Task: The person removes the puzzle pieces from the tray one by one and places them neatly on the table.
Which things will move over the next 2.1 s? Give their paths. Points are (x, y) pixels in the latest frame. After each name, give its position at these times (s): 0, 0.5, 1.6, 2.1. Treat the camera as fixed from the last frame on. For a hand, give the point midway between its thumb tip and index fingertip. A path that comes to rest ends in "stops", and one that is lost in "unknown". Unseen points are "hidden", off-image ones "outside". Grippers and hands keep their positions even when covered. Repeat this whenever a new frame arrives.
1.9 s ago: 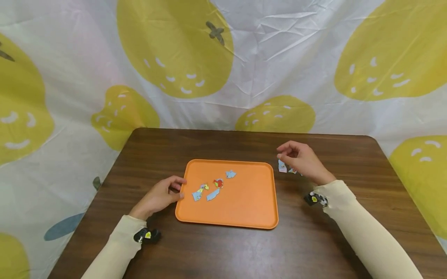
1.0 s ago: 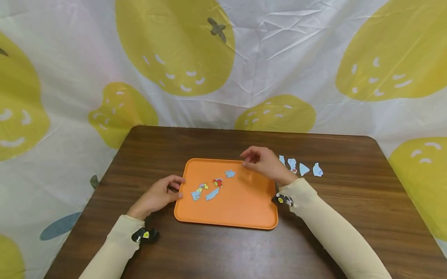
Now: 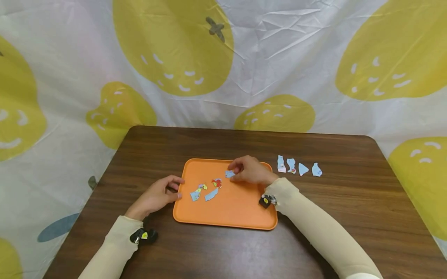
right hand: (232, 173) (234, 174) (232, 172) (239, 167)

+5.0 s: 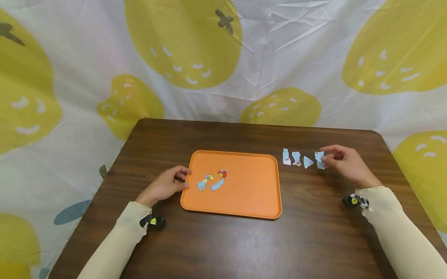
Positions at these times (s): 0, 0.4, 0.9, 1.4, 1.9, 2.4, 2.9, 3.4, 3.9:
small light blue puzzle piece: (319, 157) (332, 159) (334, 164) stops
right hand: (318, 154) (329, 156) (331, 162) (331, 159) (322, 155) (304, 155) (283, 158) (260, 163) (245, 162)

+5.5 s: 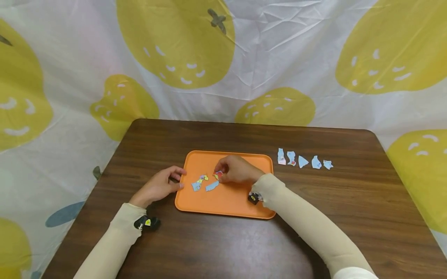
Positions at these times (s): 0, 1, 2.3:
red and yellow puzzle piece: (218, 174) (221, 175) (244, 166)
right hand: (220, 175) (222, 174) (244, 167)

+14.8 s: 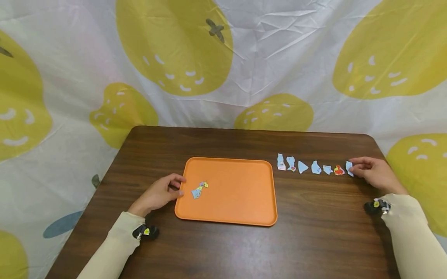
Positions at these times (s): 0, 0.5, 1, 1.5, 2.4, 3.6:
right hand: (344, 163) (344, 161) (335, 158) (322, 160) (286, 164) (228, 169)

